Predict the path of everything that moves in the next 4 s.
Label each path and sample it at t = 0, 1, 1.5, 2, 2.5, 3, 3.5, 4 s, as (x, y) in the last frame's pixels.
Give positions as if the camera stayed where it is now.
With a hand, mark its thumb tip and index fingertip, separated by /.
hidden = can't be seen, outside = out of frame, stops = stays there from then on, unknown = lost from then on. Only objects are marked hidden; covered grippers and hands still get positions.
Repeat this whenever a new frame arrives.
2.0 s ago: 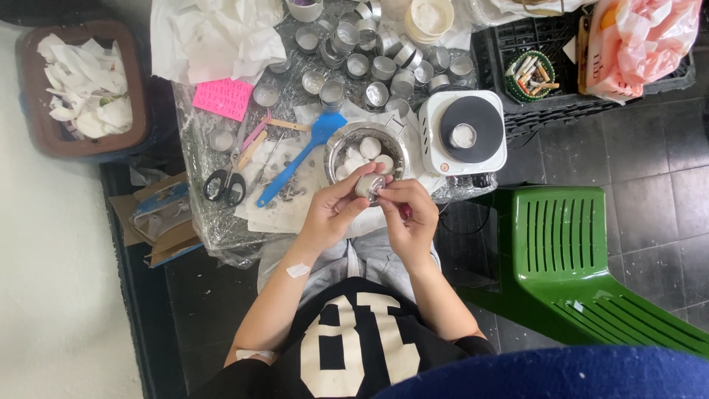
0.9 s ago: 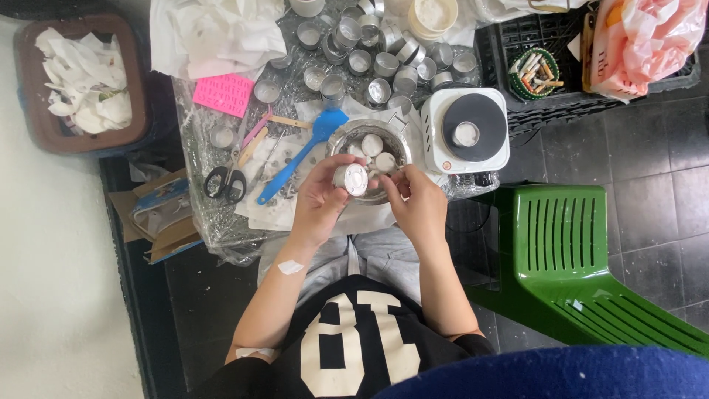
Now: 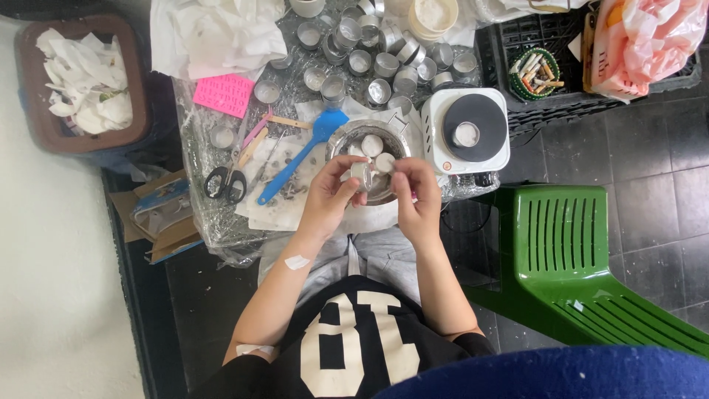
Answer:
left hand: (359, 179)/(364, 163) (368, 189)/(362, 161) stops
right hand: (398, 176)/(398, 167) (387, 184)/(388, 180) (398, 181)/(397, 171) (398, 180)/(392, 170) (395, 177)/(393, 179) (379, 179)/(377, 171) (385, 178)/(375, 161) (390, 185)/(388, 178)

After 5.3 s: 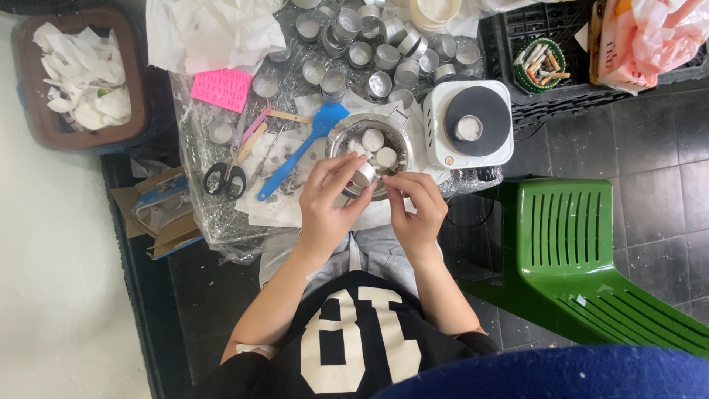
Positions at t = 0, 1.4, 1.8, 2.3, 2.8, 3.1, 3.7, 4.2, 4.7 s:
left hand: (371, 184)/(363, 156) (366, 187)/(359, 159) (362, 187)/(356, 153) (342, 184)/(348, 153) (360, 196)/(355, 164) (357, 187)/(352, 162) (358, 188)/(362, 160) (359, 189)/(371, 163) (361, 188)/(375, 167)
right hand: (388, 183)/(388, 177) (396, 168)/(395, 167) (391, 171)/(382, 165) (381, 165)/(380, 158) (384, 167)/(383, 159) (398, 166)/(402, 157) (385, 184)/(387, 177) stops

